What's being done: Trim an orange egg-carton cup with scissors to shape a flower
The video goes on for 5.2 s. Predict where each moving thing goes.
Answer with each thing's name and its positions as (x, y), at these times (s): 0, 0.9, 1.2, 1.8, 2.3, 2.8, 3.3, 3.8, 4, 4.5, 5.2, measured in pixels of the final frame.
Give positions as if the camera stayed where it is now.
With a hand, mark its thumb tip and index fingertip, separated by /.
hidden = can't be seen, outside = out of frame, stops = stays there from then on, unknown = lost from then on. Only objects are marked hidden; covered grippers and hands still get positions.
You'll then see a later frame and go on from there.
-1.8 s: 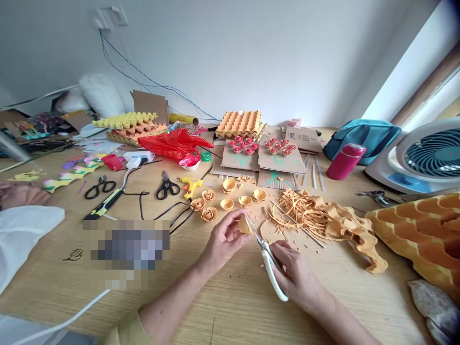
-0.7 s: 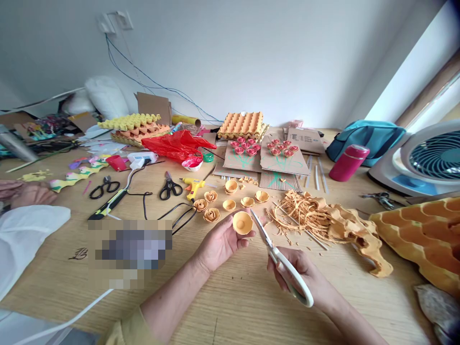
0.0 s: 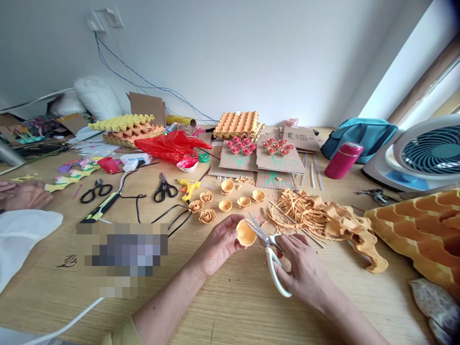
white-handled scissors: (270, 245) (271, 250) (272, 246) (271, 243) (274, 247) (275, 246) (273, 244) (270, 242) (270, 243) (270, 245) (280, 242)
left hand: (239, 231)/(245, 221) (239, 236)/(246, 225) (237, 232)/(245, 220) (239, 235)/(245, 224) (234, 225)/(242, 215) (236, 222)/(243, 214) (244, 230)/(244, 217) (249, 234)/(246, 223) (251, 236)/(246, 223) (250, 236)/(246, 221) (246, 235)/(249, 215)
right hand: (268, 259)/(279, 261) (270, 262)/(283, 269) (270, 254)/(285, 266) (274, 256)/(284, 261) (270, 253)/(283, 265) (272, 254)/(283, 263) (273, 255)/(284, 263) (274, 254)/(278, 253) (273, 254)/(277, 251) (272, 252)/(281, 261) (282, 247)/(274, 265)

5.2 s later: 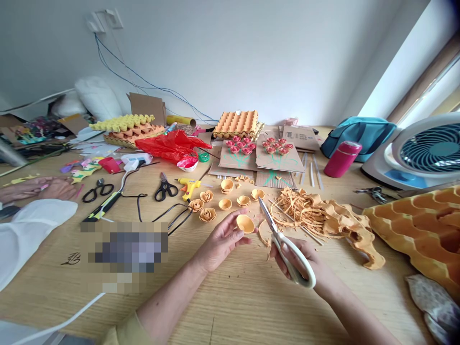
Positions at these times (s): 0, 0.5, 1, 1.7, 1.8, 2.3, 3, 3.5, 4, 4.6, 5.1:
white-handled scissors: (279, 240) (275, 262) (289, 247) (276, 258) (275, 255) (295, 229) (288, 231) (287, 232) (286, 233) (288, 238) (286, 240)
orange egg-carton cup: (245, 224) (228, 208) (239, 225) (237, 226) (237, 226) (238, 229) (238, 231) (239, 231) stops
orange egg-carton cup: (226, 204) (226, 204) (226, 204) (226, 204) (226, 204) (226, 204) (226, 204) (226, 204) (226, 204) (226, 204) (236, 224)
left hand: (245, 232)/(248, 213) (231, 215)/(229, 198) (235, 233)/(241, 214) (249, 236)/(257, 226) (254, 243)/(266, 238) (237, 226)/(238, 222) (239, 241)/(243, 216) (238, 241)/(243, 218) (240, 239)/(243, 218) (226, 210)/(231, 201) (237, 232)/(240, 221)
right hand: (280, 244)/(273, 262) (277, 269)/(288, 274) (287, 250)/(304, 261) (280, 264)/(276, 282) (281, 260)/(273, 277) (294, 231)/(283, 238) (284, 240)/(278, 244) (283, 241)/(276, 246) (283, 243)/(276, 246) (282, 247)/(275, 249) (281, 249)/(274, 251)

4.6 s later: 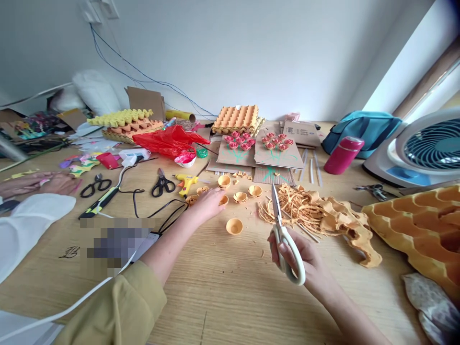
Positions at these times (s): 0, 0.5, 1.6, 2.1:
white-handled scissors: (282, 236) (280, 238) (278, 239) (284, 223)
orange egg-carton cup: (234, 227) (234, 227) (234, 230) (258, 229)
orange egg-carton cup: (223, 200) (230, 221) (234, 226) (261, 229)
left hand: (223, 206)/(228, 198) (233, 229)/(236, 217) (238, 239)/(241, 223) (260, 238)/(261, 216)
right hand: (276, 244)/(269, 246) (274, 247)/(268, 248) (272, 249)/(269, 254) (275, 238)/(270, 231)

